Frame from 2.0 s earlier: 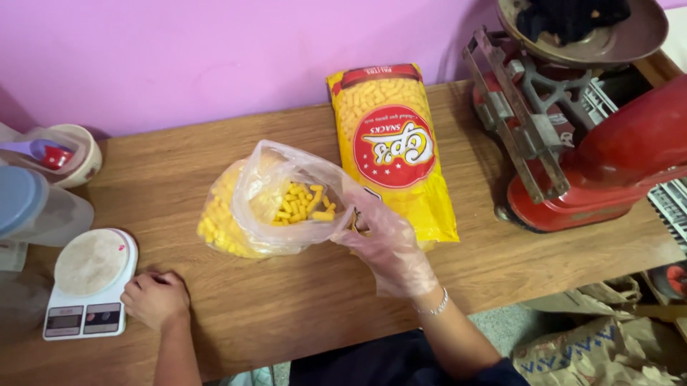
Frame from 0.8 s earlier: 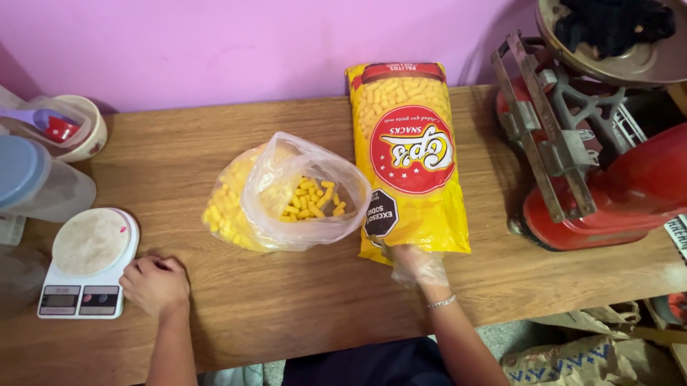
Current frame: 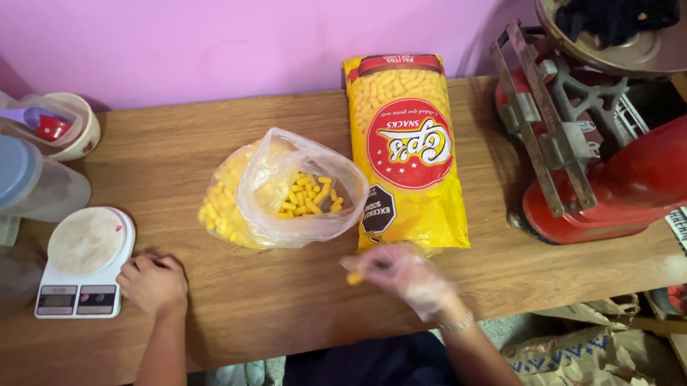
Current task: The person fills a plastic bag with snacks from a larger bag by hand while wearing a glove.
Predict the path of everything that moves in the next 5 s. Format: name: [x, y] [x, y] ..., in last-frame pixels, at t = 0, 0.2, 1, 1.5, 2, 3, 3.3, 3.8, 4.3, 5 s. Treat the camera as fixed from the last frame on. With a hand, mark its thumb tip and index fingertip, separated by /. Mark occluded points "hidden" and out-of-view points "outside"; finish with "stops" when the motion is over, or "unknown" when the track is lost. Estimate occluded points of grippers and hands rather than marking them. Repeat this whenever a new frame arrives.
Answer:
right hand: [358, 268]/[355, 266] [338, 239]/[335, 203] [403, 267]/[396, 254] [351, 243]/[348, 224] [377, 262]/[376, 252] [377, 204]/[387, 198] [373, 202]/[384, 190] [398, 228]/[415, 205] [394, 238]/[406, 215] [315, 222]/[319, 177]

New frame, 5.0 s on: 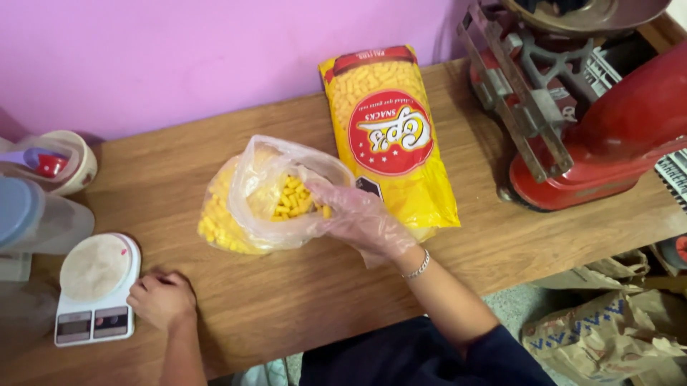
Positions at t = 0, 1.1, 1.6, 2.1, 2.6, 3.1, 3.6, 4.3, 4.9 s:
right hand: [308, 226]/[307, 182] [310, 217]/[318, 187] [430, 266]/[384, 234] [383, 237]/[398, 199] [373, 274]/[370, 265] [373, 266]/[356, 246] [415, 272]/[385, 244] [478, 252]/[492, 223] [346, 233]/[340, 222]

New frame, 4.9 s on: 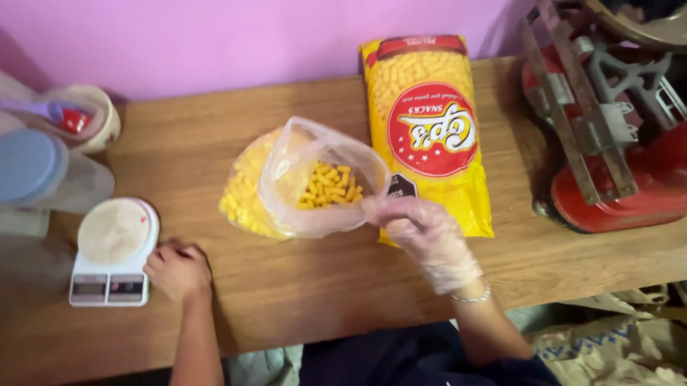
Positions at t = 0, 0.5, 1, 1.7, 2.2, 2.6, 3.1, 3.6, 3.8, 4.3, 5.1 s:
yellow corn puff: hidden hidden hidden hidden hidden hidden hidden [412, 263] [407, 249] [394, 213] [364, 187]
left hand: [180, 254]/[173, 252] [180, 252]/[172, 251] [178, 250]/[171, 248] [178, 247]/[173, 245] [179, 243]/[172, 242] [181, 238]/[173, 238] [178, 241]/[170, 240] [179, 243]/[172, 241] [179, 242]/[171, 238] [178, 245]/[172, 242] [181, 251]/[175, 248]
right hand: [377, 227]/[371, 215] [453, 264]/[414, 226] [456, 268]/[406, 229] [375, 251]/[370, 211] [435, 236]/[411, 211] [406, 220]/[392, 198] [416, 214]/[440, 180] [406, 266]/[400, 252] [376, 230]/[368, 211] [392, 222]/[396, 199] [369, 198]/[388, 164]

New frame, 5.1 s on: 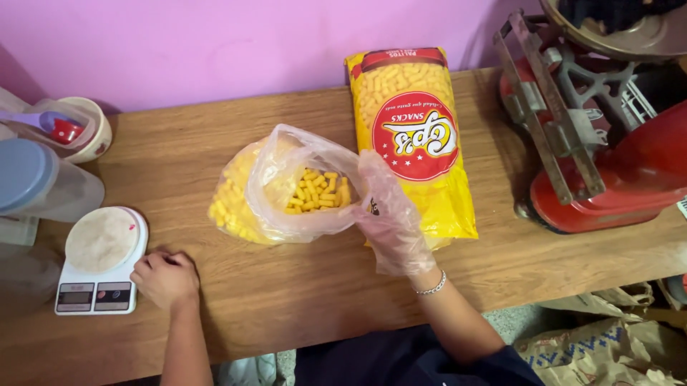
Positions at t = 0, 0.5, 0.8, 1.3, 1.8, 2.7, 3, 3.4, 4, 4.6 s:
yellow corn puff: hidden hidden hidden [405, 263] [430, 204] hidden hidden hidden hidden hidden
right hand: [349, 203]/[366, 170] [410, 271]/[387, 247] [414, 258]/[395, 220] [403, 270]/[395, 254] [409, 202]/[443, 205] [376, 208]/[371, 189] [408, 272]/[390, 253] [379, 230]/[389, 230] [393, 255]/[394, 250] [363, 213]/[365, 204]

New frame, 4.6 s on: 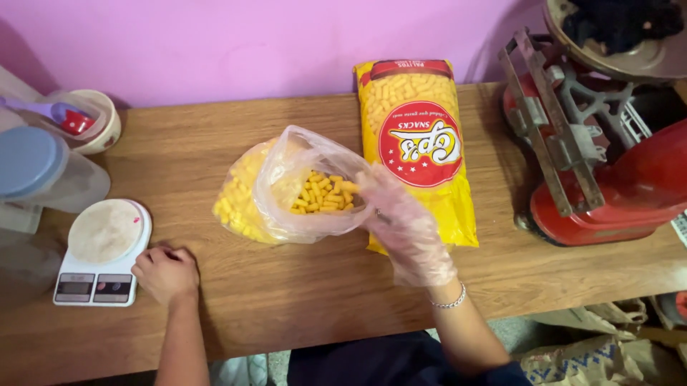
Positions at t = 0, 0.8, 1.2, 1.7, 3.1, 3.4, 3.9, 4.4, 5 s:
left hand: [172, 256]/[165, 254] [167, 257]/[158, 254] [168, 255]/[159, 253] [168, 255]/[160, 253] [168, 253]/[160, 251] [167, 254]/[158, 252] [168, 256]/[161, 254] [165, 257]/[159, 256] [159, 257]/[151, 254]
right hand: [368, 220]/[370, 212] [418, 262]/[395, 233] [399, 263]/[375, 229] [406, 276]/[403, 263] [393, 258]/[377, 224] [410, 241]/[408, 212] [408, 244]/[410, 221] [418, 279]/[403, 261] [349, 216]/[333, 208]

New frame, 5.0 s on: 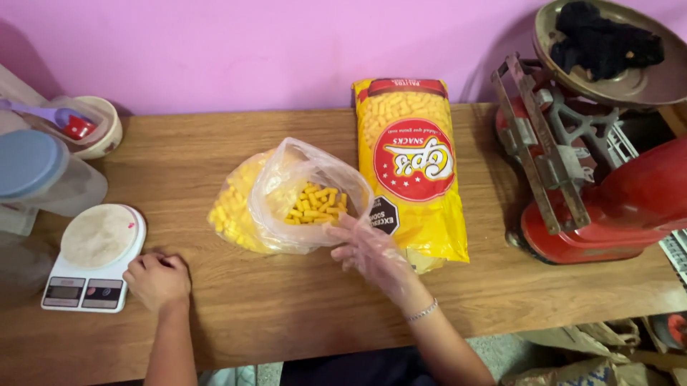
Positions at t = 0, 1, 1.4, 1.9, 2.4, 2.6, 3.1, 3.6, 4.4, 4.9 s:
right hand: [354, 225]/[337, 217] [411, 288]/[397, 257] [416, 298]/[391, 265] [386, 263]/[387, 267] [357, 231]/[352, 203] [373, 270]/[360, 258] [394, 251]/[396, 229] [421, 269]/[401, 245] [377, 253]/[377, 216] [398, 299]/[369, 295]

